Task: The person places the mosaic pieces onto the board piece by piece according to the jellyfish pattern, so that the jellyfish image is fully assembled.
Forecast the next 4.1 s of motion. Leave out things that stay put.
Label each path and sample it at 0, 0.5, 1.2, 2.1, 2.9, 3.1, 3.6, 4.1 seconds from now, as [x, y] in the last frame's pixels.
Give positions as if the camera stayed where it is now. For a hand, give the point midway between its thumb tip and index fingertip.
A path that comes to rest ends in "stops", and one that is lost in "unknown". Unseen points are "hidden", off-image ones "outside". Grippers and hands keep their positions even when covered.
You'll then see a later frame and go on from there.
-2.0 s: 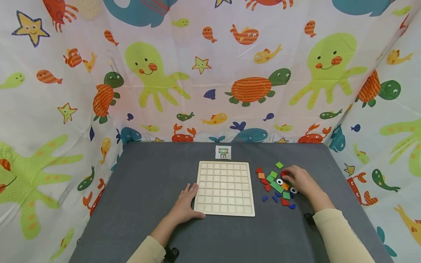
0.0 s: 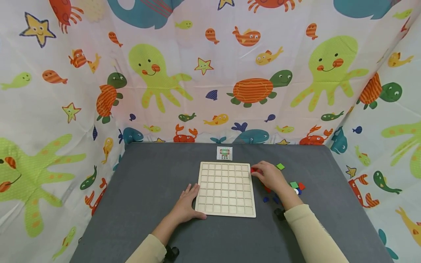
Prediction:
red quarter-circle tile: [253, 170] [244, 171] [238, 172] stops
light green square tile: [280, 167] [280, 167] [280, 167] [280, 167] [280, 167] [280, 165] [279, 167] [266, 161]
right hand: [252, 170] [243, 171] [237, 172] [242, 170] [272, 163] [277, 163] [279, 165] [265, 162]

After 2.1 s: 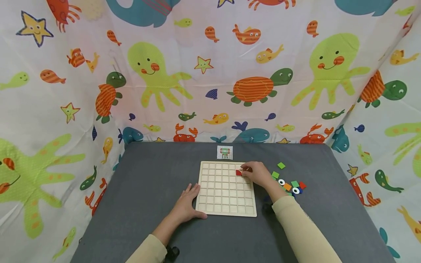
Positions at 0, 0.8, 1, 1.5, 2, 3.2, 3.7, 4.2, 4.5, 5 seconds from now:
light green square tile: [281, 165] [281, 165] [281, 165] [280, 166] [266, 161] [238, 167] [233, 172] stops
right hand: [242, 169] [272, 162] [278, 162] [280, 164] [266, 161] [238, 166] [233, 172] [231, 170] [237, 168] [258, 168]

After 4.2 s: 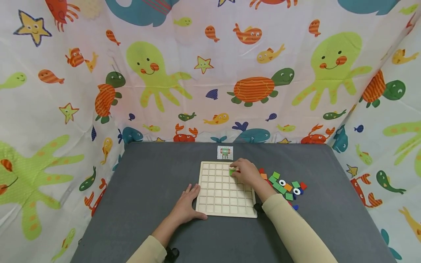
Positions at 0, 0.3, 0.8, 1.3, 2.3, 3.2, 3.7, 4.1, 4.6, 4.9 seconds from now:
green square tile: [295, 184] [295, 184] [295, 184] [296, 184] [296, 184] [284, 174] [266, 170] [256, 169] [246, 170] [241, 170]
right hand: [232, 170] [237, 169] [258, 169] [282, 175] [295, 183] [284, 175] [265, 170] [256, 170] [245, 169] [240, 171]

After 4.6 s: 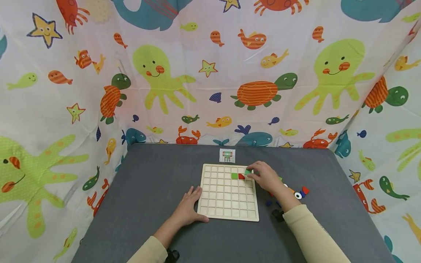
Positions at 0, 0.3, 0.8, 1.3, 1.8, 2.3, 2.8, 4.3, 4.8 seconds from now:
green square tile: [248, 172] [243, 173] [235, 174] [230, 173] stops
right hand: [248, 172] [243, 173] [235, 174] [229, 174] [227, 175] [227, 175] [236, 175] [278, 177] [279, 176]

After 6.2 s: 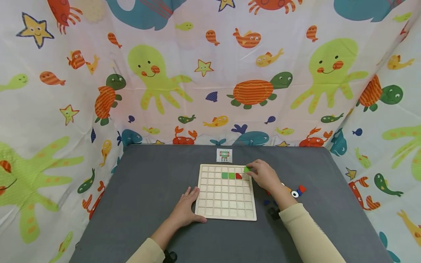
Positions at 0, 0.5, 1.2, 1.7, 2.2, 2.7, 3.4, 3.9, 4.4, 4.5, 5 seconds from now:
light green square tile: [247, 169] [237, 171] [226, 173] [220, 174] stops
right hand: [248, 170] [237, 171] [227, 174] [220, 174] [218, 175] [218, 174] [237, 169] [252, 169] [259, 172] stops

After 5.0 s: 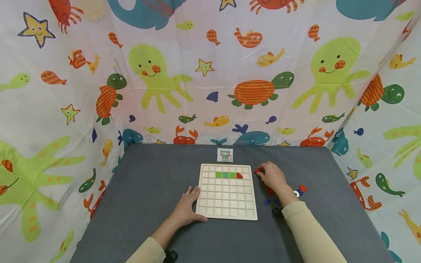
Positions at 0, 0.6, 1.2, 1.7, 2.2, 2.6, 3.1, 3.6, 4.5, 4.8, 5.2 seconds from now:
red quarter-circle tile: [257, 171] [243, 169] [225, 171] [217, 171] [212, 174] stops
orange square tile: [264, 178] [264, 178] [264, 178] [264, 178] [264, 178] [264, 178] [264, 178] [264, 178] [264, 179] [261, 178] [255, 176]
right hand: [258, 171] [243, 168] [227, 171] [218, 171] [213, 172] [213, 175] [216, 170] [233, 170] [262, 177] [262, 177] [256, 175]

